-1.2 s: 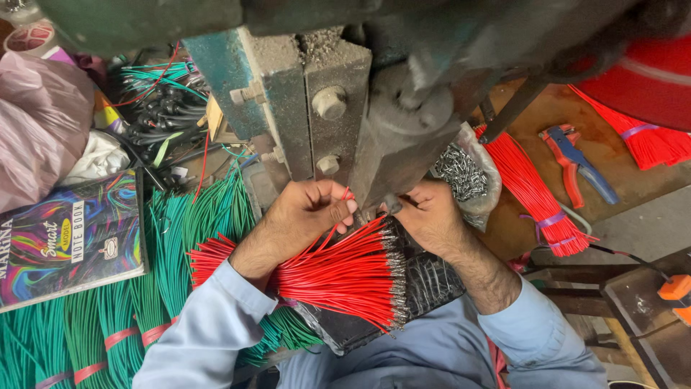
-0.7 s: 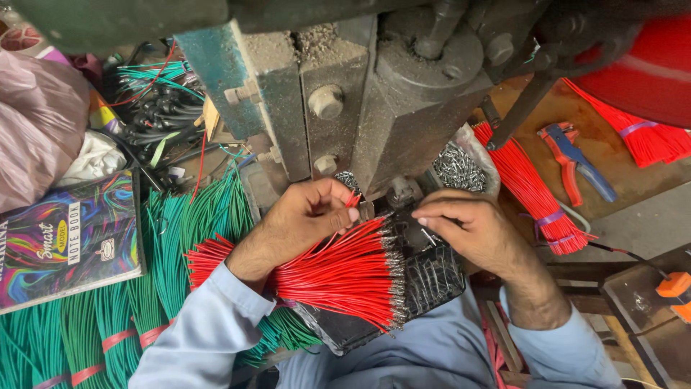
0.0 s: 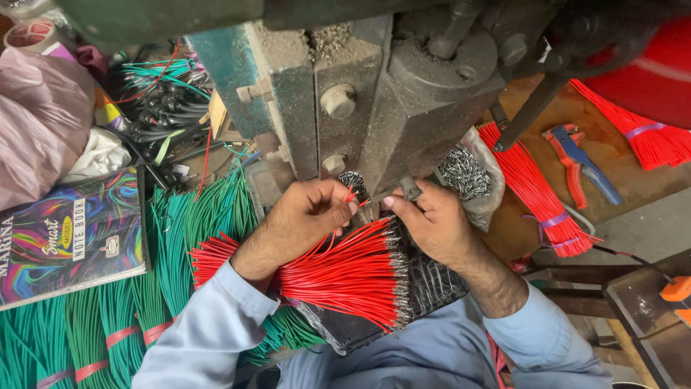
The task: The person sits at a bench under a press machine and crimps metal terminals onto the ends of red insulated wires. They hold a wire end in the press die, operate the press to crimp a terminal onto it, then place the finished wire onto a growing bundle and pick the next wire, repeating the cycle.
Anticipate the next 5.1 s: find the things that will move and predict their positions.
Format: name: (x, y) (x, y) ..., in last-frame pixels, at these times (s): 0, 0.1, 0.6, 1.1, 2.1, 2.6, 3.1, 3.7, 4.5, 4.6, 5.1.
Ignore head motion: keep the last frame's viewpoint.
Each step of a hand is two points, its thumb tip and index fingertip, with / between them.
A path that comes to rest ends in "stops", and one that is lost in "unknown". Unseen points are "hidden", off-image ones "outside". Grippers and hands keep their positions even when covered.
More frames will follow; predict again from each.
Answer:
left hand: (352, 210)/(353, 211) (353, 209)/(353, 212) (353, 208)/(354, 211) (353, 214)/(356, 211) (353, 204)/(350, 216) (352, 204)/(349, 214) (356, 211)/(351, 217) (360, 213)/(354, 219) (357, 217)/(352, 226) (357, 215)/(354, 224) (354, 212)/(356, 218)
right hand: (393, 203)/(393, 199) (393, 202)/(391, 199) (385, 207)/(384, 204) (432, 235)/(428, 226) (381, 205)/(384, 203) (385, 195)/(384, 189) (384, 200)/(385, 194) (385, 203)/(384, 197) (432, 239)/(429, 227) (430, 244)/(429, 233) (420, 229)/(415, 222)

